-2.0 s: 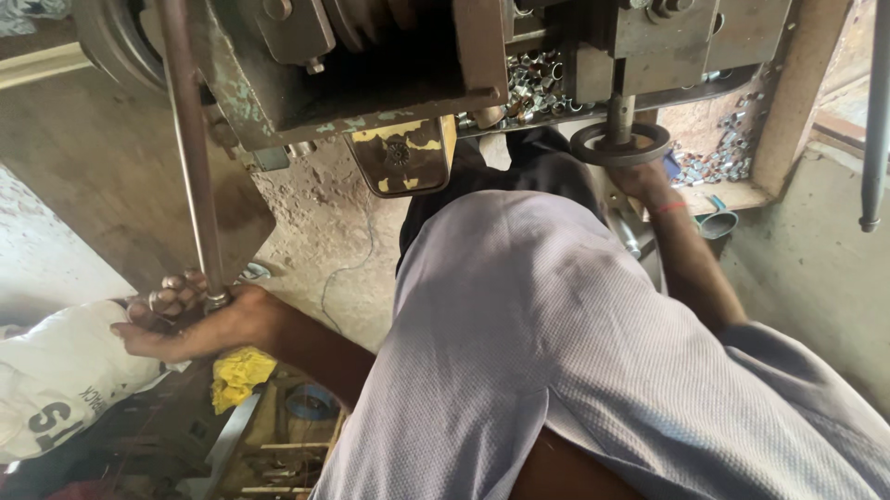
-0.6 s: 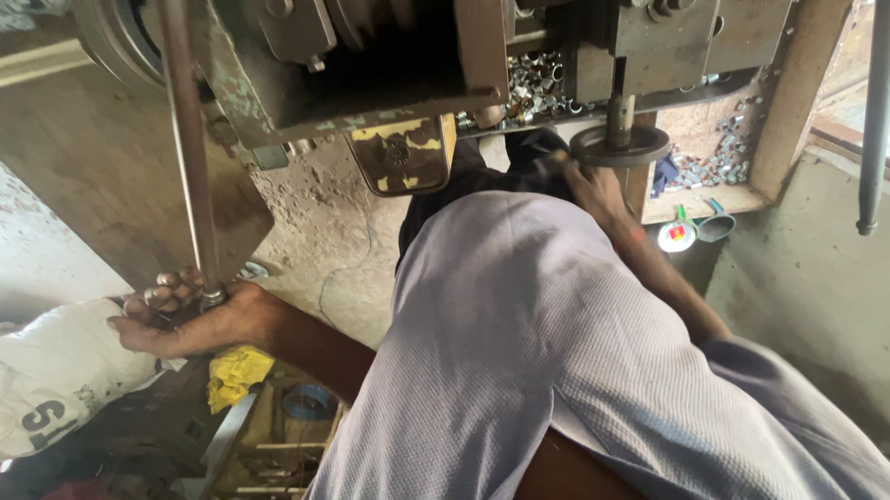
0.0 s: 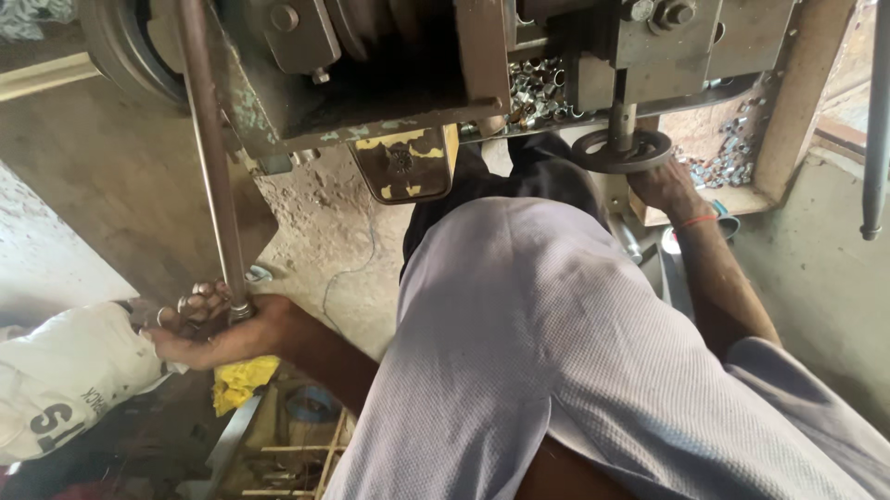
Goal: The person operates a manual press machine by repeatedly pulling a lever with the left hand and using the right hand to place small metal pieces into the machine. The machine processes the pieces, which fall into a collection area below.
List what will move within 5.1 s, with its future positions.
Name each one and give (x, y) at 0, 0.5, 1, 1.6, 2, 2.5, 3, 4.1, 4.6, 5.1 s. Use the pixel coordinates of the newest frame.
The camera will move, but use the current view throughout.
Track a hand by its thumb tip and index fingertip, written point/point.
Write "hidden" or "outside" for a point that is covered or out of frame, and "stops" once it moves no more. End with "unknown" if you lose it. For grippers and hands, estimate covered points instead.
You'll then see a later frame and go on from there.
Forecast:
left hand: (148, 335)/(165, 304) (122, 332)/(153, 309) (127, 332)/(154, 307) (125, 332)/(151, 308) (136, 330)/(158, 302) (122, 335)/(148, 305) (123, 331)/(153, 306) (151, 333)/(164, 302) (127, 330)/(150, 305) (125, 328)/(151, 307)
right hand: (620, 155)/(610, 143) (617, 155)/(619, 145) (709, 134)/(650, 148) (602, 153)/(600, 154) (588, 167)/(591, 163) (620, 173)/(618, 150) (694, 143)/(646, 143) (596, 178)/(586, 173) (624, 175)/(613, 162) (689, 138)/(638, 141)

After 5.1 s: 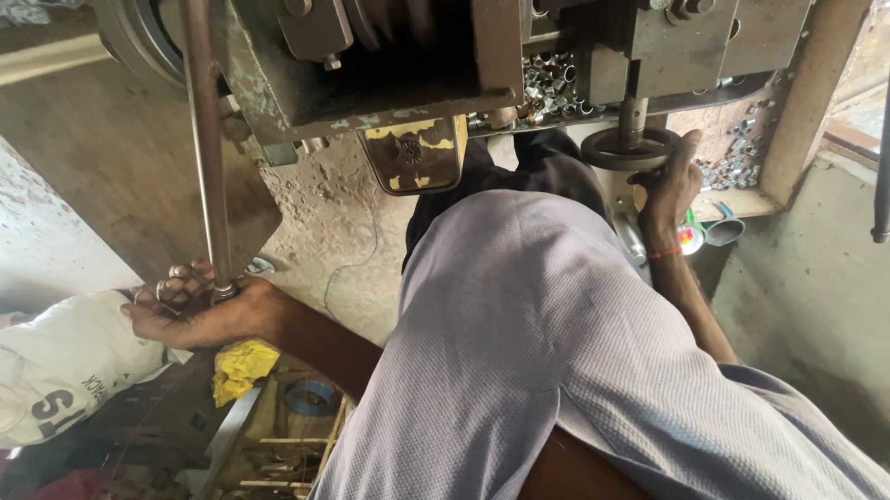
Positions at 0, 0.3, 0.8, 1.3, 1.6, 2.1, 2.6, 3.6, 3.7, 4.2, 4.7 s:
left hand: (124, 314)/(151, 294) (125, 317)/(152, 295) (129, 317)/(152, 290) (145, 326)/(155, 291) (125, 321)/(154, 296) (126, 317)/(151, 295) (126, 315)/(150, 296) (124, 319)/(145, 297) (122, 318)/(146, 298) (126, 314)/(149, 295) (129, 315)/(149, 293)
right hand: (695, 139)/(643, 141) (716, 135)/(651, 143) (647, 157)/(631, 158) (601, 156)/(601, 150) (634, 159)/(630, 147) (716, 134)/(653, 140) (607, 156)/(610, 153) (640, 164)/(634, 147) (626, 151)/(621, 140) (720, 133)/(654, 142) (606, 154)/(601, 152)

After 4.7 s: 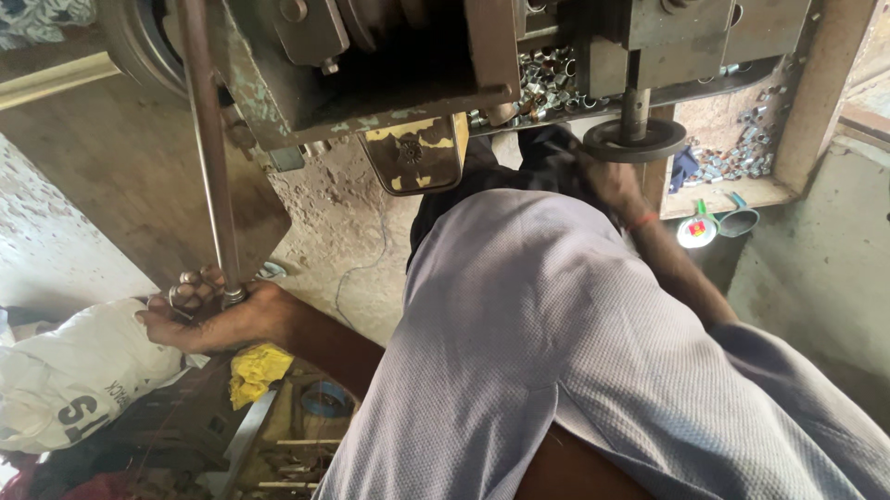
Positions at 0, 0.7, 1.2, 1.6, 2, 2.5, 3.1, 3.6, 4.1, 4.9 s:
left hand: (141, 323)/(160, 302) (136, 329)/(161, 304) (129, 328)/(155, 302) (132, 324)/(156, 299) (137, 326)/(152, 300) (157, 331)/(171, 300) (132, 325)/(158, 303) (136, 324)/(160, 300) (140, 327)/(161, 303) (135, 334)/(156, 298)
right hand: (608, 151)/(602, 149) (599, 158)/(598, 152) (612, 158)/(599, 173) (718, 120)/(653, 134) (592, 150)/(585, 149) (601, 147)/(604, 142) (604, 158)/(602, 144) (712, 126)/(656, 152) (603, 147)/(592, 155) (592, 164)/(597, 153)

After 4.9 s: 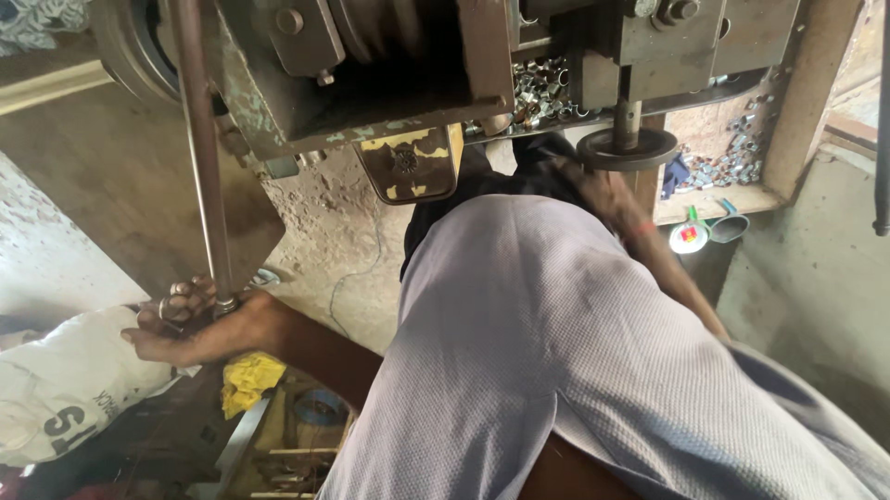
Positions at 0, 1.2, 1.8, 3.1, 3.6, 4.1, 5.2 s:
left hand: (129, 340)/(151, 303) (137, 332)/(154, 304) (141, 335)/(156, 303) (131, 335)/(149, 306) (124, 333)/(147, 306) (148, 335)/(159, 303) (132, 331)/(151, 305)
right hand: (588, 168)/(593, 158) (670, 150)/(633, 174) (593, 166)/(593, 163) (711, 131)/(645, 144) (633, 149)/(625, 149) (613, 158)/(609, 150) (710, 128)/(646, 150)

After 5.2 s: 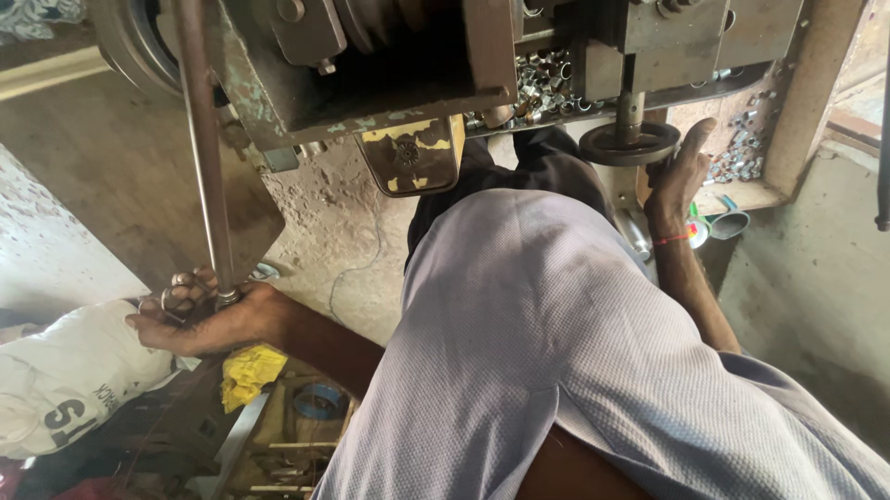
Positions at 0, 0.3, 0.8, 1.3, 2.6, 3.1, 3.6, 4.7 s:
right hand: (711, 127)/(647, 149) (593, 164)/(598, 154) (603, 160)/(602, 159) (641, 167)/(632, 153) (620, 146)/(614, 143) (610, 155)/(605, 153) (604, 165)/(600, 155) (622, 152)/(618, 147)

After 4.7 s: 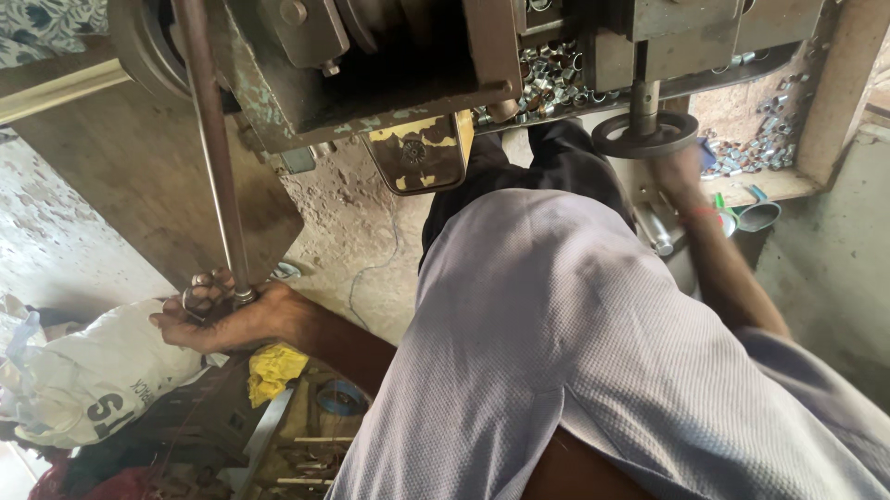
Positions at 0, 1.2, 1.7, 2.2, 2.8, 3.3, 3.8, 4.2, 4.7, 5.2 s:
left hand: (153, 324)/(174, 302) (157, 322)/(176, 300) (156, 320)/(175, 299) (152, 323)/(166, 300) (160, 321)/(173, 297) (154, 323)/(170, 297) (159, 322)/(177, 301) (157, 324)/(169, 302) (178, 325)/(186, 297) (156, 327)/(179, 302)
right hand: (639, 142)/(635, 136) (657, 139)/(636, 156) (738, 113)/(667, 132) (640, 133)/(630, 137) (620, 150)/(612, 139) (612, 152)/(608, 157) (741, 115)/(670, 131) (593, 142)/(594, 139) (626, 144)/(622, 143) (645, 154)/(643, 140)

